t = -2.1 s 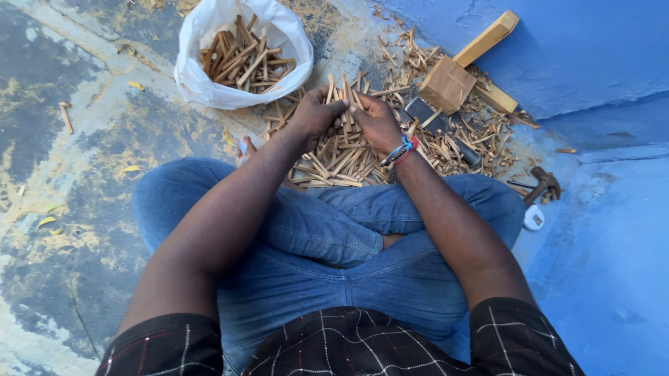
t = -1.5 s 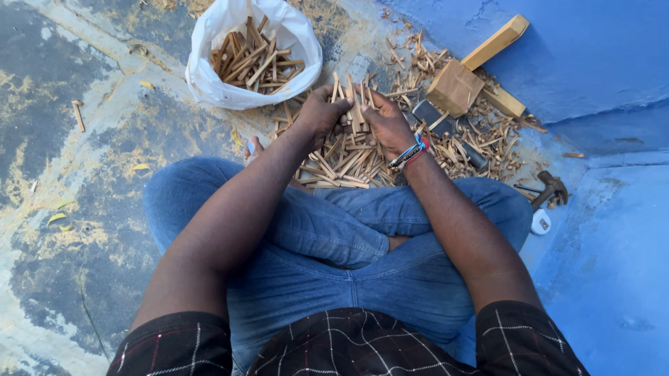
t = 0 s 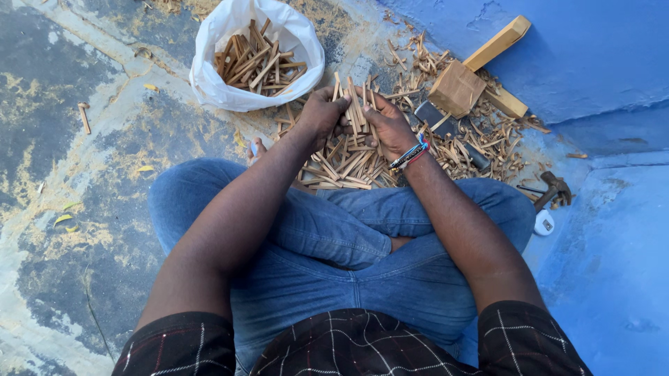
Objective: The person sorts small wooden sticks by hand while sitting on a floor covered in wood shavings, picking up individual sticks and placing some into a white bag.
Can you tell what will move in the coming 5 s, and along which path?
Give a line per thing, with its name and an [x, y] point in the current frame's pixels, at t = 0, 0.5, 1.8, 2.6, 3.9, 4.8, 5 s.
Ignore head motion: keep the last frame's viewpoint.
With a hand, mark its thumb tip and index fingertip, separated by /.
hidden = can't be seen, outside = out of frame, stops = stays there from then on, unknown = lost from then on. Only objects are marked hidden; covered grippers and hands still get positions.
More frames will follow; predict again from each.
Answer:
bunch of small wooden sticks: hidden hidden [382, 107] [349, 92] [328, 113] [326, 98] [323, 99]
left hand: [348, 96]/[350, 98] [356, 104]/[351, 100] [339, 87]/[335, 75] [356, 105]/[361, 98] [322, 80]/[331, 88] [313, 69]/[323, 67] [315, 69]/[325, 72]
right hand: [364, 107]/[356, 90] [358, 112]/[355, 92] [393, 81]/[375, 80] [359, 129]/[382, 54] [354, 128]/[364, 125] [348, 114]/[355, 111] [350, 105]/[360, 108]

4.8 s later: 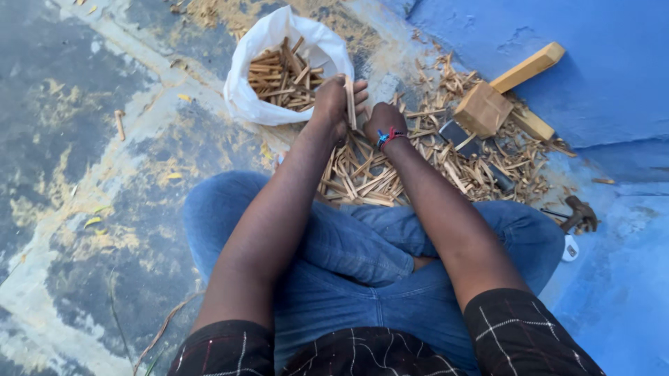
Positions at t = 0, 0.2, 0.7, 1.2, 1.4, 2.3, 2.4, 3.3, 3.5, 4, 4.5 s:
bunch of small wooden sticks: [349, 103] [346, 104] [359, 114] [356, 100] [357, 103] hidden hidden [383, 108] [384, 106] stops
left hand: [339, 74]/[348, 72] [341, 75]/[350, 77] [368, 86]/[369, 90] [366, 80]/[365, 81] [369, 86]/[366, 86] [375, 124]/[373, 113] [375, 125]/[373, 117] [398, 114]/[393, 112] [401, 113]/[395, 111] [397, 119]/[388, 114] [397, 112]/[389, 109]
right hand: [367, 120]/[375, 117] [371, 112]/[381, 114] [421, 84]/[414, 82] [397, 105]/[393, 103] [397, 115]/[400, 112] [400, 92]/[396, 92] [405, 91]/[399, 88] [405, 111]/[402, 105] [404, 111]/[403, 108] [401, 112]/[402, 114] [401, 110]/[398, 109]

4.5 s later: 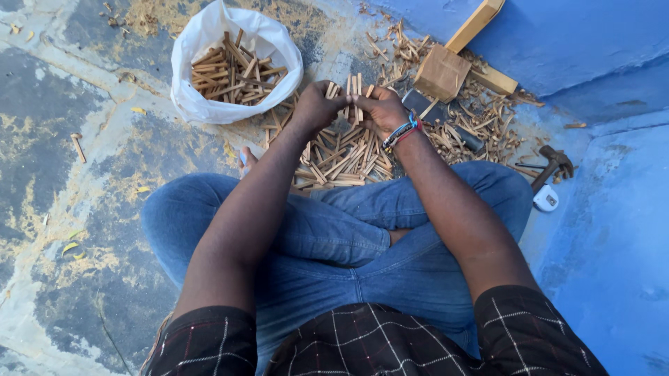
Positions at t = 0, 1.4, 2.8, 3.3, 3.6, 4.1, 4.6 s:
bunch of small wooden sticks: [333, 95] [322, 105] [320, 97] [243, 78] [212, 63] hidden hidden
left hand: [349, 101]/[342, 100] [297, 62]/[326, 79] [322, 80]/[319, 82] [221, 48]/[237, 41] [249, 77]/[252, 67] [317, 138]/[317, 124] [313, 142]/[315, 131]
right hand: [355, 99]/[353, 98] [360, 100]/[364, 104] [351, 96]/[346, 85] [369, 89]/[365, 85] [353, 143]/[336, 122] [364, 166]/[334, 138] [360, 159]/[333, 142]

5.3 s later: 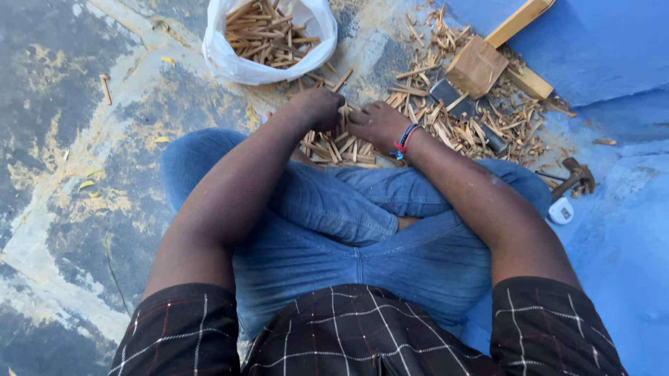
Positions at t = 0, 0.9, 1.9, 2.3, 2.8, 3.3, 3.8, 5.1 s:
bunch of small wooden sticks: [343, 136] [346, 122] [367, 81] [370, 87] [356, 98] [343, 87] [377, 109] [375, 85]
left hand: [332, 121]/[337, 110] [336, 112]/[339, 106] [358, 64]/[361, 50] [348, 51]/[352, 43] [351, 70]/[350, 74] [329, 51]/[331, 52] [376, 91]/[381, 99] [390, 92]/[374, 76]
right hand: [370, 137]/[349, 129] [367, 125]/[360, 116] [370, 109]/[367, 80] [372, 116]/[371, 104] [349, 116]/[357, 93] [352, 118]/[350, 80] [391, 83]/[388, 78] [414, 65]/[366, 72]

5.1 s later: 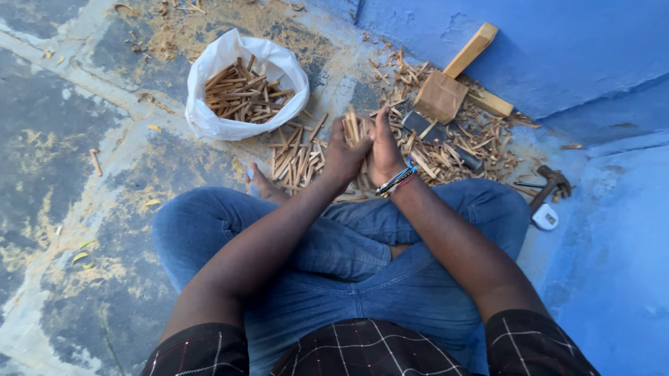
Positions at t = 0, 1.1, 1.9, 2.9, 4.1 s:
left hand: [370, 136]/[354, 122] [380, 148]/[378, 142] [364, 138]/[363, 132] [355, 136]/[349, 123] [351, 131]/[349, 124]
right hand: [389, 111]/[346, 120] [376, 115]/[358, 112] [365, 127]/[362, 130] [379, 123]/[373, 132] [385, 117]/[367, 118]

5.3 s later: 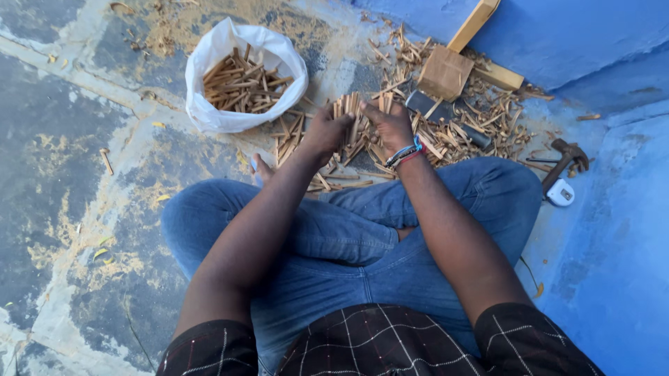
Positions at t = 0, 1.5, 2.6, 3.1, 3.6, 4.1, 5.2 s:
bunch of small wooden sticks: [353, 113] [351, 121] [272, 80] [349, 130] [347, 125] [347, 122] [351, 121]
left hand: [350, 118]/[350, 111] [350, 117]/[346, 116] [252, 54]/[259, 52] [353, 115]/[361, 110] [350, 121]/[347, 116] [346, 119]/[340, 116] [341, 118]/[344, 116]
right hand: [362, 109]/[365, 113] [354, 113]/[352, 117] [303, 66]/[301, 70] [343, 157]/[330, 93] [353, 114]/[352, 115] [354, 117]/[352, 118] [356, 115]/[352, 112]

